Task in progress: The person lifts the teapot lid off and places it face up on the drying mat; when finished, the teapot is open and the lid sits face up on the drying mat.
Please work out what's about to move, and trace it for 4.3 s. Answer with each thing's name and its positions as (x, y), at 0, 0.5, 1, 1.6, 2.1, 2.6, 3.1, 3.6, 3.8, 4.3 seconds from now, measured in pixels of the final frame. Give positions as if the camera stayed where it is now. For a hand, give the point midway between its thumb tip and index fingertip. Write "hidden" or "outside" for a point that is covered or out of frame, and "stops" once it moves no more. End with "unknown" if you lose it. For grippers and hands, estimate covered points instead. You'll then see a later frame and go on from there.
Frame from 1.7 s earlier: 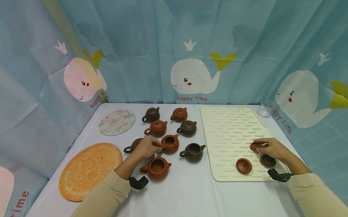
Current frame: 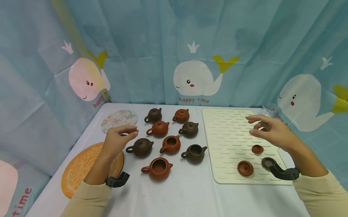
left hand: (133, 131) (125, 139) (125, 143) (128, 147) stops
right hand: (246, 126) (232, 121) (214, 118) (187, 116) (166, 122) (150, 128) (140, 135) (136, 142) stops

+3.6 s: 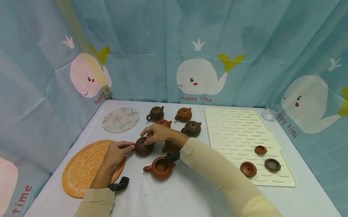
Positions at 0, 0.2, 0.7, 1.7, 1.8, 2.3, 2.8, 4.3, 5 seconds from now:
dark brown clay teapot lid: (143, 141) (143, 141) (143, 142) (143, 135) (143, 133) (144, 130) (154, 125) (216, 119) (231, 126)
right hand: (139, 140) (139, 142) (138, 143) (143, 136) (143, 134) (141, 129) (150, 124) (213, 120) (227, 126)

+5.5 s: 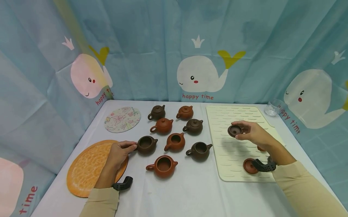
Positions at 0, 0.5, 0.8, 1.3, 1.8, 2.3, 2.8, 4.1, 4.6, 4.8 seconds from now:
dark brown clay teapot lid: (235, 131) (238, 143) (239, 147) (240, 148) stops
left hand: (132, 146) (132, 145) (132, 145) (133, 145) (133, 145) (132, 145) (131, 135) (176, 111) (182, 118) (182, 120)
right hand: (231, 131) (234, 144) (234, 148) (234, 150) (235, 150) (236, 146) (243, 131) (213, 108) (199, 112) (195, 115)

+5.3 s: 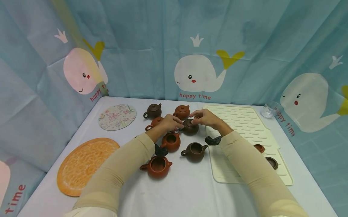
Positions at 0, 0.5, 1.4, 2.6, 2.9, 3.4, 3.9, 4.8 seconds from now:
small dark brown clay teapot lid: (190, 123) (190, 123) (192, 117) (204, 111) (211, 111) (228, 111) (243, 114) (258, 121)
right hand: (187, 120) (187, 122) (192, 117) (201, 109) (205, 111) (222, 111) (237, 114) (254, 121)

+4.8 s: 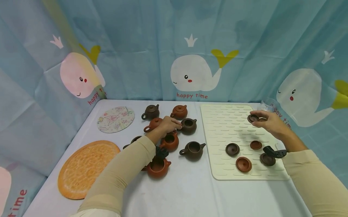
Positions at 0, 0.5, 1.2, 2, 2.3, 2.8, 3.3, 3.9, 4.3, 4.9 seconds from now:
small dark brown clay teapot lid: (253, 119) (257, 125) (255, 133) stops
left hand: (178, 127) (178, 127) (178, 127) (178, 127) (178, 126) (174, 116) (159, 111) (144, 117) (144, 122) (145, 127)
right hand: (249, 119) (252, 125) (250, 134) (252, 132) (254, 126) (254, 118) (246, 112) (229, 105) (207, 102) (178, 104)

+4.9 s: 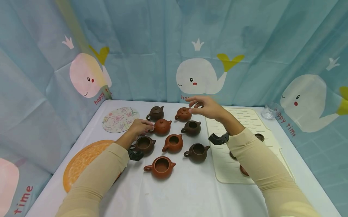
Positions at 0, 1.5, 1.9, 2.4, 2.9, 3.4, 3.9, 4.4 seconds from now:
red clay teapot lid: (162, 123) (162, 123) (161, 123) (161, 123) (161, 121) (162, 118) (161, 116) (165, 113)
right hand: (185, 106) (158, 120) (157, 121) (156, 122) (159, 120) (161, 119) (160, 111) (163, 108)

